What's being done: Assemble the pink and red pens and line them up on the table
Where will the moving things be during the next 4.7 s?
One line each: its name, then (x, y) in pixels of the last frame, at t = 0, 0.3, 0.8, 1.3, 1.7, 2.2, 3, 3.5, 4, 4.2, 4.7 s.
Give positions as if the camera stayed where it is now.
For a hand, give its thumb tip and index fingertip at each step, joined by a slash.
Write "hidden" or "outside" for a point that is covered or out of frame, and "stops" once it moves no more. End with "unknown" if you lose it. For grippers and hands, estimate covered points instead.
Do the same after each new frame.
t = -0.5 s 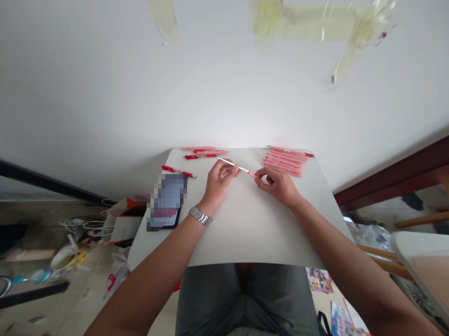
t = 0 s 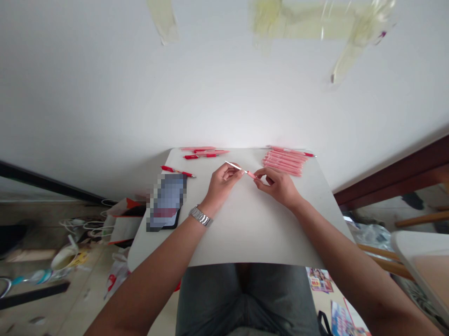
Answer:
left hand: (244, 173)/(240, 170) (246, 174)/(243, 173) (244, 172)/(242, 171) (239, 167)/(237, 167) (239, 167)/(237, 168) (240, 168)/(237, 169) (239, 168)/(237, 168) (239, 167)/(236, 167) (230, 163)/(228, 164) (226, 164)/(225, 164) (228, 172)/(229, 172)

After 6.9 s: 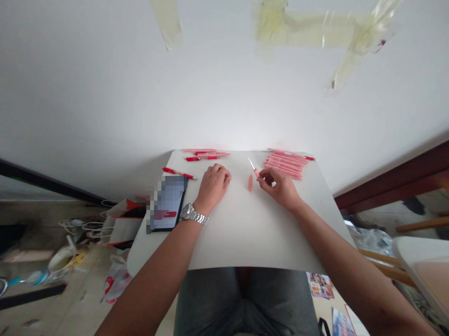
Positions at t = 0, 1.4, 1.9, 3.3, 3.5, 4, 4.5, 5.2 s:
left hand: (228, 177)/(230, 179) (232, 175)/(232, 176) (229, 173)/(233, 169) (249, 185)/(253, 189) (249, 184)/(253, 187) (242, 175)/(245, 174) (240, 172)/(239, 172) (234, 167)/(231, 167)

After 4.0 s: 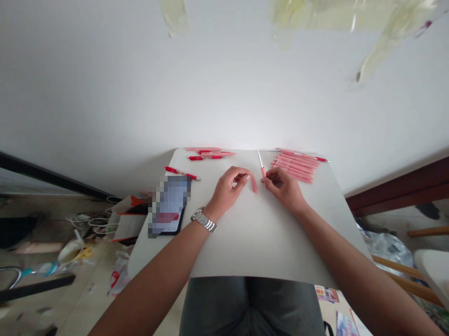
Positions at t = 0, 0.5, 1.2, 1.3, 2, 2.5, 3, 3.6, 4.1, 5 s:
pink pen barrel: (265, 175) (264, 175) (262, 178) (262, 178) (261, 182) stops
white pen refill: (261, 161) (261, 163) (257, 166) (257, 167) (254, 169) (252, 170) (247, 174) stops
left hand: (250, 177)/(252, 176) (247, 174)/(246, 173) (240, 169)/(238, 168) (240, 167)/(237, 167) (239, 168)/(237, 166) (238, 167)/(235, 165) (236, 166)/(233, 164) (237, 166)/(235, 164) (236, 166)/(235, 163) (240, 169)/(237, 168)
right hand: (263, 181)/(266, 179) (264, 181)/(266, 179) (263, 184)/(265, 182) (262, 185)/(264, 182) (262, 186)/(263, 184) stops

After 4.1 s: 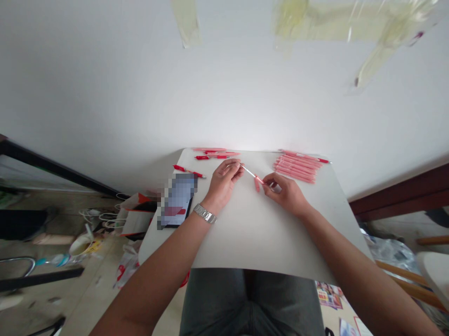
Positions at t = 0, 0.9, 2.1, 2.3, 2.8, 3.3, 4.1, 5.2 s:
pink pen tip section: (257, 185) (257, 185) (257, 185) (257, 185) (257, 185) (257, 184) (243, 174) (233, 163)
left hand: (240, 165)/(239, 163) (243, 168)/(241, 167) (247, 170)/(245, 169) (247, 170)/(245, 169) (252, 181)/(255, 176) (259, 189)/(264, 183) (248, 175)/(250, 167) (231, 162)/(227, 163)

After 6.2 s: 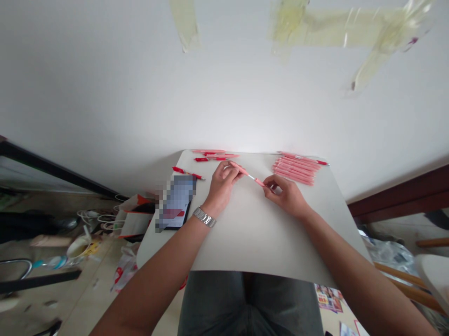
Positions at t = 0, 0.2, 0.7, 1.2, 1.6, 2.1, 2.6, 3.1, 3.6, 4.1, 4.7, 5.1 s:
left hand: (240, 168)/(236, 168) (242, 169)/(238, 169) (248, 173)/(243, 171) (248, 173)/(248, 171) (248, 174)/(248, 171) (245, 170)/(242, 169) stops
right hand: (266, 190)/(265, 187) (266, 190)/(265, 187) (265, 189)/(265, 187) (265, 189)/(265, 186) (266, 185)/(264, 185) (261, 188)/(264, 176) (264, 183)/(265, 182) (265, 183)/(263, 177) (265, 181)/(266, 180) (265, 183)/(267, 178) (264, 184)/(266, 178) (268, 180)/(265, 183)

